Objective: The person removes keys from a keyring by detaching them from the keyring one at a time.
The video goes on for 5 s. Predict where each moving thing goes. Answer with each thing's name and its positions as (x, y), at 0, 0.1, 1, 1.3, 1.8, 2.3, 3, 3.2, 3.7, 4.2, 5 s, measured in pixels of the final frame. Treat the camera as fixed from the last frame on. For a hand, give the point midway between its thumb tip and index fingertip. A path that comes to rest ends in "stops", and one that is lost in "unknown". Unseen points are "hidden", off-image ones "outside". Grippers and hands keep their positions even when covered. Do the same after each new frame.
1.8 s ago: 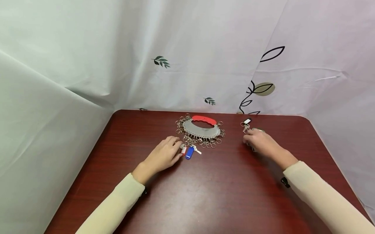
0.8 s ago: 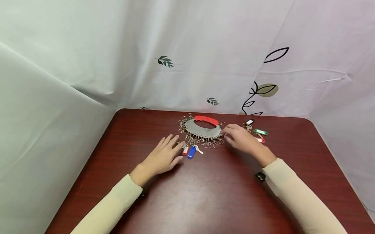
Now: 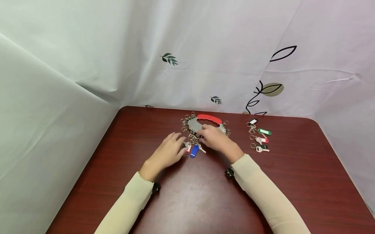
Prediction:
left hand: (183, 144) (183, 144) (190, 141) (191, 141) (191, 142) (191, 140) (192, 137) (192, 136) (194, 134) stops

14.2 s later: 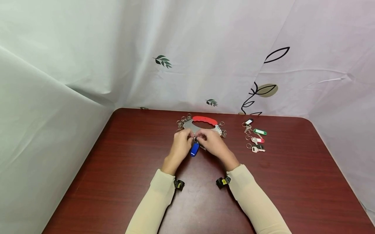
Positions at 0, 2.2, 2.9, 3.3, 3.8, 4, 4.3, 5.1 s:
silver key with blue tag and ring: (195, 148) (196, 149) (195, 150) (195, 150) (196, 148) (197, 148) (199, 145) (209, 134)
left hand: (190, 138) (192, 141) (191, 140) (191, 140) (192, 141) (193, 142) (193, 142) (191, 146)
right hand: (194, 138) (197, 139) (195, 140) (195, 140) (197, 138) (198, 137) (199, 135) (208, 126)

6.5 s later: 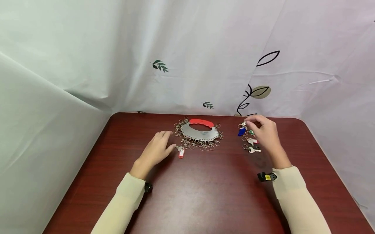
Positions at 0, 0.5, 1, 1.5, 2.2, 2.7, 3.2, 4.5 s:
silver key with blue tag and ring: (242, 131) (259, 138) (267, 149) (259, 153) hidden hidden hidden (253, 156)
left hand: (170, 140) (164, 145) (164, 150) (167, 153) (174, 153) (176, 150) (180, 148) (182, 147)
right hand: (245, 121) (262, 130) (268, 143) (256, 149) (243, 152) (233, 148) (209, 143) (189, 143)

